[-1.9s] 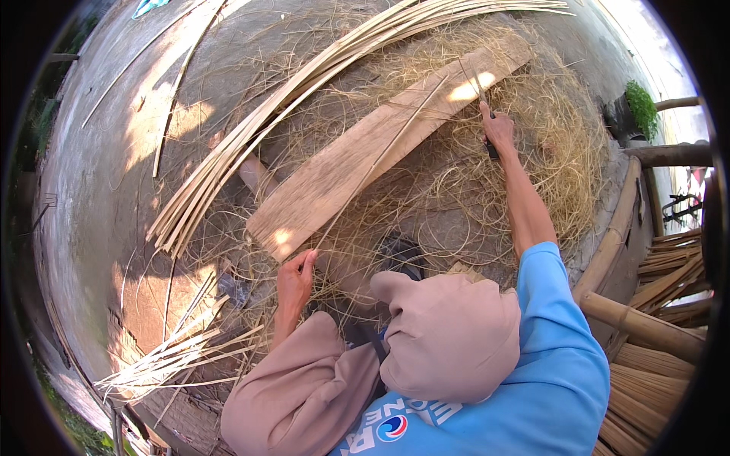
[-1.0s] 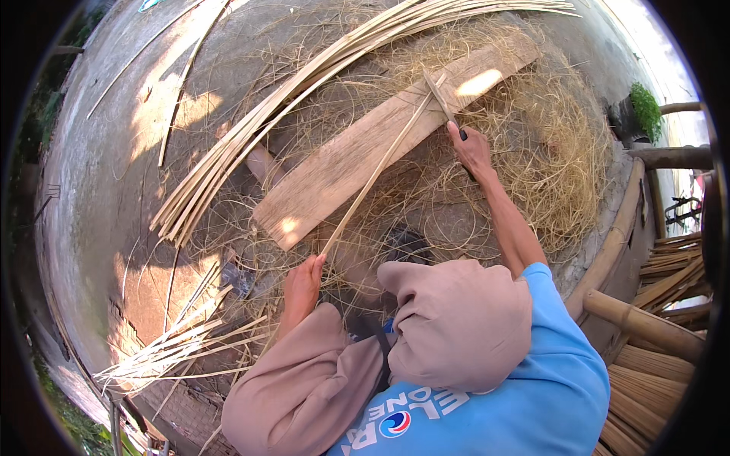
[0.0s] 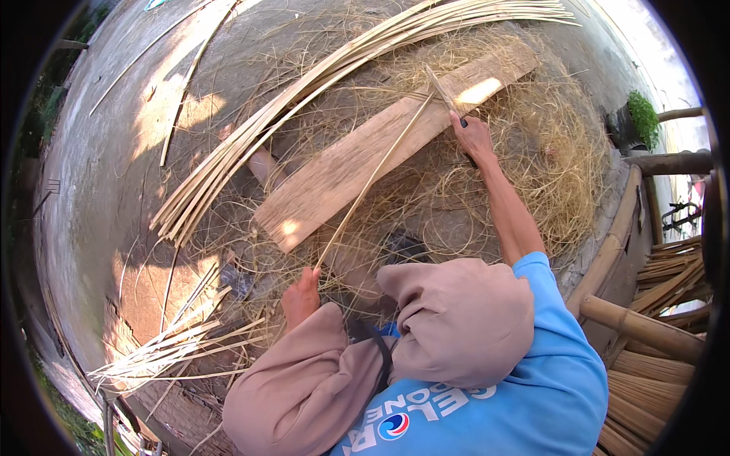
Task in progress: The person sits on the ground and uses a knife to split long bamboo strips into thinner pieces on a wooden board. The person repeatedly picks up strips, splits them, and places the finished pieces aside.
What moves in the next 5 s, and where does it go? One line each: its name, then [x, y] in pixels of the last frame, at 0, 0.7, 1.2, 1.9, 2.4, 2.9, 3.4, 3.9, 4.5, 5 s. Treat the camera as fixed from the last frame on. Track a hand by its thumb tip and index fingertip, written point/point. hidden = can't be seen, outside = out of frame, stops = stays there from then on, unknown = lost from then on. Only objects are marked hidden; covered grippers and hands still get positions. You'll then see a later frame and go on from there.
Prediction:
knife with black handle: [449, 105] [383, 179] [387, 163] [342, 220] [420, 140] [381, 193] [465, 116] [488, 118] [414, 145] [400, 153]
long thin bamboo strip: [360, 196] [339, 215] [335, 211] [322, 224] [334, 213] [341, 202] [336, 218] [334, 227] [319, 227] [336, 213]
left hand: [314, 272]/[308, 282] [296, 281]/[292, 304] [311, 255]/[319, 263] [302, 274]/[300, 287] [294, 279]/[295, 298] [281, 282]/[278, 302] [248, 332]/[248, 349] [243, 349]/[246, 363] [275, 308]/[276, 319] [308, 273]/[303, 284]
right hand: [450, 114]/[464, 134] [404, 185]/[424, 192] [407, 183]/[427, 187] [364, 234]/[383, 234] [429, 154]/[447, 173] [408, 190]/[428, 194] [462, 120]/[475, 140] [482, 121]/[487, 144] [417, 155]/[434, 169] [404, 175]/[421, 188]

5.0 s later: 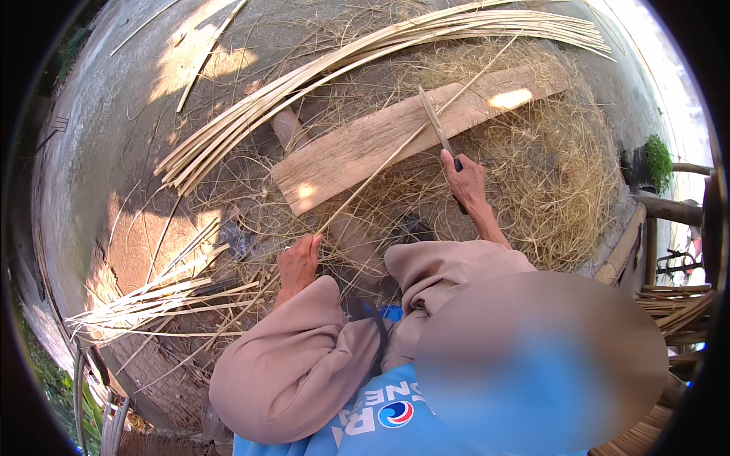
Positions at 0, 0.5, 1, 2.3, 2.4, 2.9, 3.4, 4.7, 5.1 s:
knife with black handle: [443, 139] [531, 125] [503, 139] [503, 139] [503, 139] [503, 139] [520, 132] [563, 211] [576, 224]
long thin bamboo strip: [371, 179] [369, 174] [179, 241] [240, 305] [246, 305] [195, 299] [195, 299] hidden hidden
long bamboo strip with dark back: hidden hidden hidden hidden hidden hidden [325, 60] outside [366, 45]
left hand: [318, 237]/[311, 248] [275, 269]/[266, 283] [148, 292]/[147, 308] [274, 277]/[281, 270] [298, 271]/[305, 266] [172, 313]/[175, 319] [229, 98]/[221, 98] outside/[220, 14] [277, 87]/[267, 109]
right hand: [438, 162]/[450, 179] [526, 123]/[530, 145] [432, 90]/[431, 78] [330, 267]/[336, 267] [328, 270]/[338, 270] [355, 198]/[354, 211] [504, 165]/[519, 162] [560, 220]/[552, 227] [575, 238]/[564, 235]

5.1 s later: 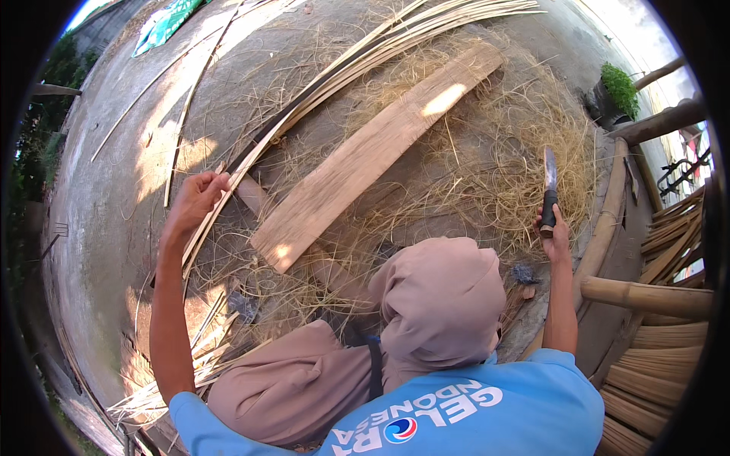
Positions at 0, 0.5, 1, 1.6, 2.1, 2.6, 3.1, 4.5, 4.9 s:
knife with black handle: [550, 190] [467, 152] [406, 151] [362, 208] [386, 155] [341, 245] [393, 160] [338, 235] [409, 124]
long bamboo strip with dark back: [285, 112] [370, 132] [376, 167] [367, 174] [376, 174] [372, 159] [376, 161] hidden [371, 178]
left hand: [227, 174]/[227, 193] [300, 270]/[302, 280] [316, 266]/[311, 276] [304, 286]/[304, 302] [291, 322]/[292, 334] [304, 288]/[305, 305] [299, 297]/[299, 313] unknown
right hand: [557, 204]/[545, 206] [463, 167]/[461, 173] [421, 172]/[437, 175] [386, 221]/[406, 223] [404, 183]/[424, 189] [376, 235]/[393, 234] [398, 186]/[416, 194] [378, 200]/[399, 205] [422, 143]/[442, 155]

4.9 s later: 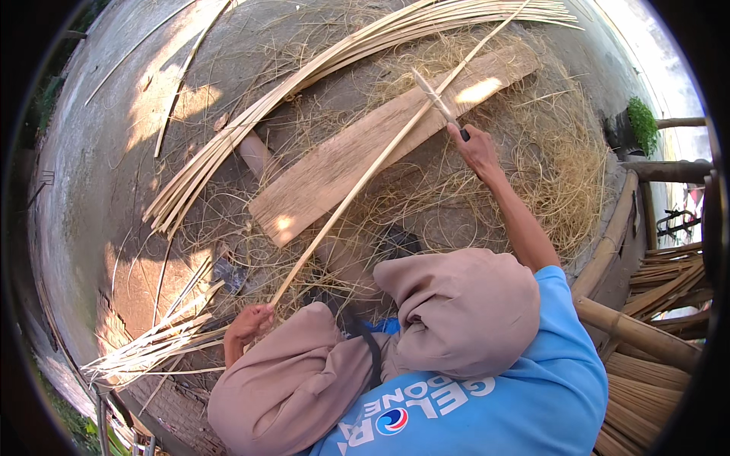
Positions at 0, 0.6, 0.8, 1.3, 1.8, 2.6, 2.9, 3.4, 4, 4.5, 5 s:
knife with black handle: [441, 108] [466, 147] [404, 178] [349, 256] [378, 166] [329, 252] [320, 255] [361, 178] [312, 291] [373, 137] [350, 174]
long bamboo strip with dark back: [386, 155] [382, 145] [377, 127] [385, 120] [392, 130] [384, 137] [386, 129] [380, 131] [384, 128] [385, 115] [381, 113]
left hand: [268, 305]/[268, 321] [262, 287]/[264, 301] [277, 263]/[267, 267] [396, 131]/[364, 104] [440, 141]/[420, 88] [437, 144]/[417, 92] [454, 131]/[422, 81] [436, 145]/[395, 93] [434, 116]/[401, 89] [407, 92]/[403, 94] [402, 92]/[397, 93]
right hand: [448, 130]/[464, 146] [458, 142]/[463, 165] [409, 205]/[422, 216] [394, 274]/[384, 253] [390, 199]/[392, 196] [365, 270]/[364, 252] [357, 260]/[356, 250] [374, 218]/[373, 216] [360, 291]/[350, 278] [381, 190]/[382, 186] [363, 226]/[366, 222]

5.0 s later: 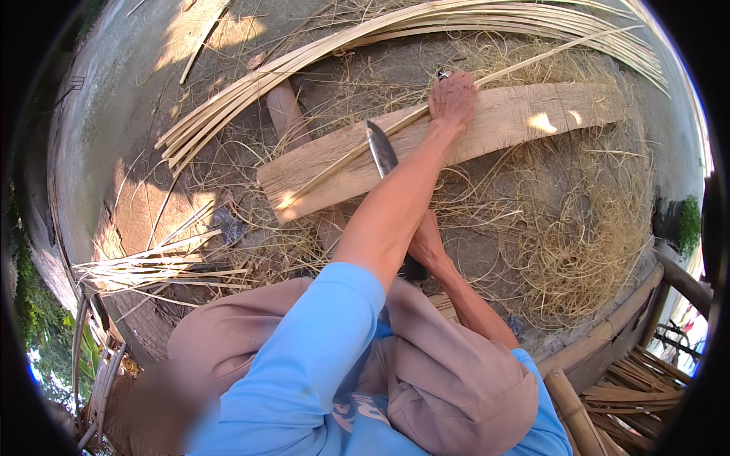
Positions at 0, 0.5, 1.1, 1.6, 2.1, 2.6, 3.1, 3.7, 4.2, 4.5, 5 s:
knife with black handle: [386, 160] [342, 187] [338, 200] [300, 269] [322, 205] [352, 177] [308, 256] [529, 210] [406, 182] [423, 165] [513, 146]
long bamboo strip with dark back: [445, 100] [445, 93] [446, 100] [443, 103] [437, 101] [436, 102] [433, 107] [438, 108] [441, 133] [423, 146] [419, 159]
left hand: [476, 87]/[471, 86] [481, 80]/[470, 83] [479, 87]/[474, 93] [484, 87]/[474, 90] [477, 82]/[473, 82] [476, 80]/[473, 93] [479, 85]/[472, 77] [306, 187]/[292, 199] [316, 216]/[305, 237] [304, 218]/[291, 239] [239, 275]/[230, 291]
right hand: [380, 223]/[385, 218] [366, 247]/[365, 237] [350, 257]/[352, 245] [343, 275]/[343, 262] [354, 240]/[357, 226] [355, 226]/[367, 205] [345, 288]/[335, 264] [524, 212]/[523, 205] [408, 223]/[430, 223] [426, 194]/[445, 208] [510, 155]/[518, 184]

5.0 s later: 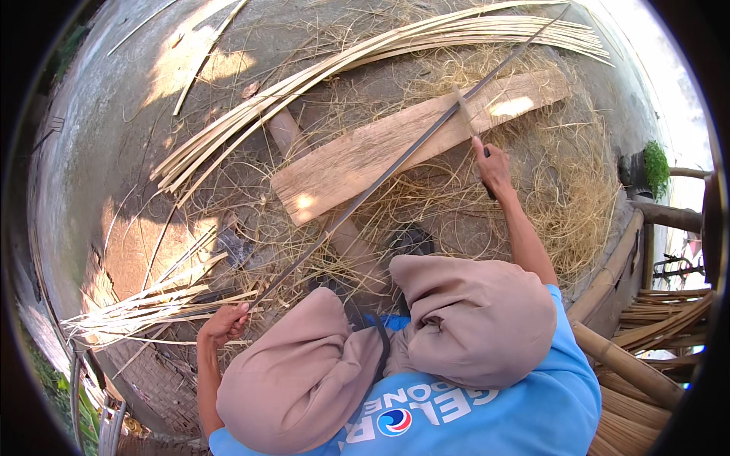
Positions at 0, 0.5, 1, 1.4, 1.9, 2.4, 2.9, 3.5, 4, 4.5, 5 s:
knife with black handle: [473, 132] [446, 150] [505, 114] [390, 200] [499, 120] [435, 157] [511, 121] [440, 130] [455, 136] [510, 122] [486, 117]
long bamboo strip with dark back: [399, 162] [410, 145] [407, 164] [395, 155] [404, 159] [410, 146] [408, 155] [414, 147] [409, 155] [422, 142] [416, 153]
left hand: [250, 302]/[243, 320] [309, 256]/[302, 265] [277, 306]/[273, 305] [305, 261]/[299, 269] [273, 308]/[267, 303] [295, 277]/[287, 290] [278, 299]/[275, 296] [329, 242]/[325, 233] [316, 277]/[304, 259] [310, 263]/[308, 252] [297, 280]/[296, 269]
right hand: [473, 139]/[485, 162] [442, 172]/[456, 186] [502, 112]/[507, 139] [410, 214]/[425, 217] [494, 124]/[502, 148] [448, 171]/[460, 185] [504, 119]/[508, 145] [445, 148]/[458, 166] [458, 146]/[469, 167] [502, 119]/[506, 143] [482, 127]/[490, 149]

